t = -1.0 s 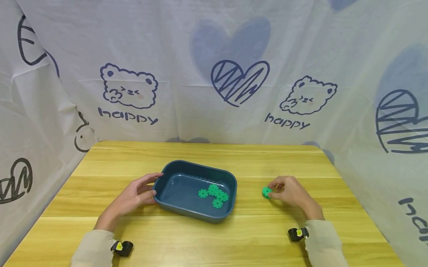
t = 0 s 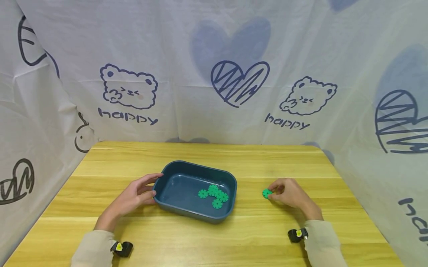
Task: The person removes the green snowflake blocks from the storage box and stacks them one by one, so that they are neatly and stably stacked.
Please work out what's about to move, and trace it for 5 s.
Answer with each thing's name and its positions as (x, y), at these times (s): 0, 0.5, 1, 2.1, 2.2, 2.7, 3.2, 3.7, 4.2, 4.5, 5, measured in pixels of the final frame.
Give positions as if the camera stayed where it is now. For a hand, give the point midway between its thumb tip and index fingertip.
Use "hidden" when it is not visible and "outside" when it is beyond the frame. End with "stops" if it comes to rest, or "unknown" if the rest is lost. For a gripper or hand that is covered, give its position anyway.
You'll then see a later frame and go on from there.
green snowflake block: (217, 203) (217, 203) (217, 203) (217, 203) (217, 203) (217, 203) (216, 203) (217, 203) (214, 202) (211, 201) (218, 190)
right hand: (264, 191) (264, 191) (263, 187) (218, 192) (216, 194) (212, 199) (212, 201) (215, 198) (212, 198) (209, 198) (215, 189)

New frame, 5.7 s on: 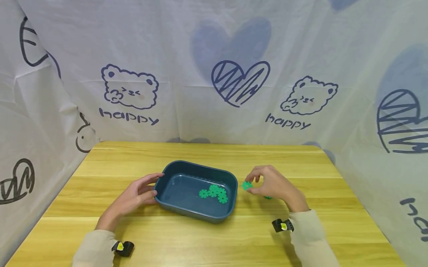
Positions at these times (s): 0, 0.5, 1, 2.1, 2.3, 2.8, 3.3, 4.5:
green snowflake block: (247, 185) (262, 188) (267, 190) (269, 193) stops
right hand: (243, 185) (257, 186) (262, 188) stops

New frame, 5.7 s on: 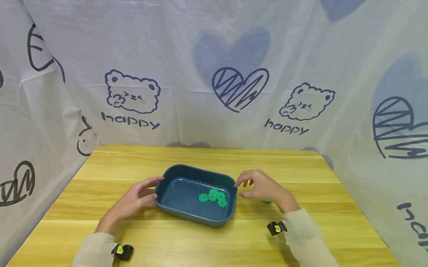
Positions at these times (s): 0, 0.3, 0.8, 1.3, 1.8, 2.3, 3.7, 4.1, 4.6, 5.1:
green snowflake block: (222, 202) (222, 202) (222, 202) (222, 203) (220, 204) (216, 203) (245, 189) (256, 189) (263, 190) (266, 192)
right hand: (234, 188) (220, 194) (218, 199) (219, 198) (217, 200) (213, 200) (242, 188) (251, 188) (259, 189) (262, 190)

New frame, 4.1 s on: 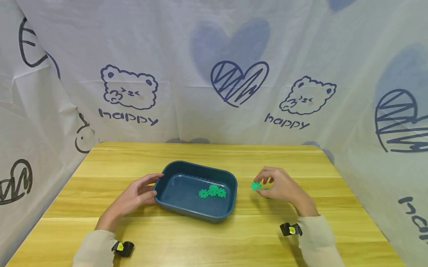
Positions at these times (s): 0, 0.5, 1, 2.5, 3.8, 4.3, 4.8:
green snowflake block: (256, 185) (263, 186) (267, 188) (268, 192) stops
right hand: (251, 184) (259, 185) (263, 186) (263, 189) (259, 184) (237, 183) (220, 184)

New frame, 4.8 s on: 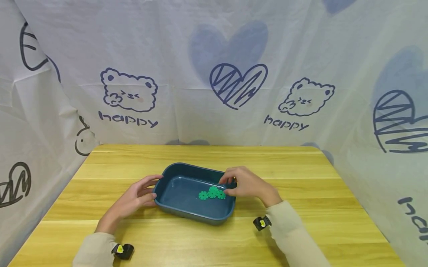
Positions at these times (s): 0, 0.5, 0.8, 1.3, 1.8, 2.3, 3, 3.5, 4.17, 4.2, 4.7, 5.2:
green snowflake block: (221, 195) (221, 195) (221, 195) (219, 194) (219, 194) (216, 194) (227, 187) (240, 184) (255, 185) (256, 185) (265, 188) (266, 190)
right hand: (220, 186) (216, 189) (216, 190) (218, 192) (221, 188) (214, 193) (222, 187) (235, 184) (250, 184) (250, 184) (258, 187) (261, 189)

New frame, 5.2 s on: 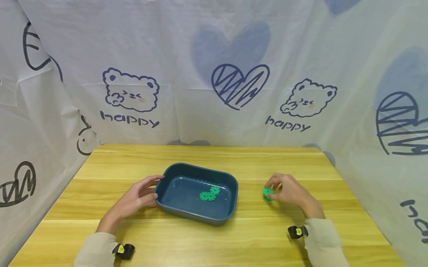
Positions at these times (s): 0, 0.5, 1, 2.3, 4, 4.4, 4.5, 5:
right hand: (262, 190) (264, 191) (264, 192) (264, 192) (235, 185) (217, 190) (214, 191) (209, 195)

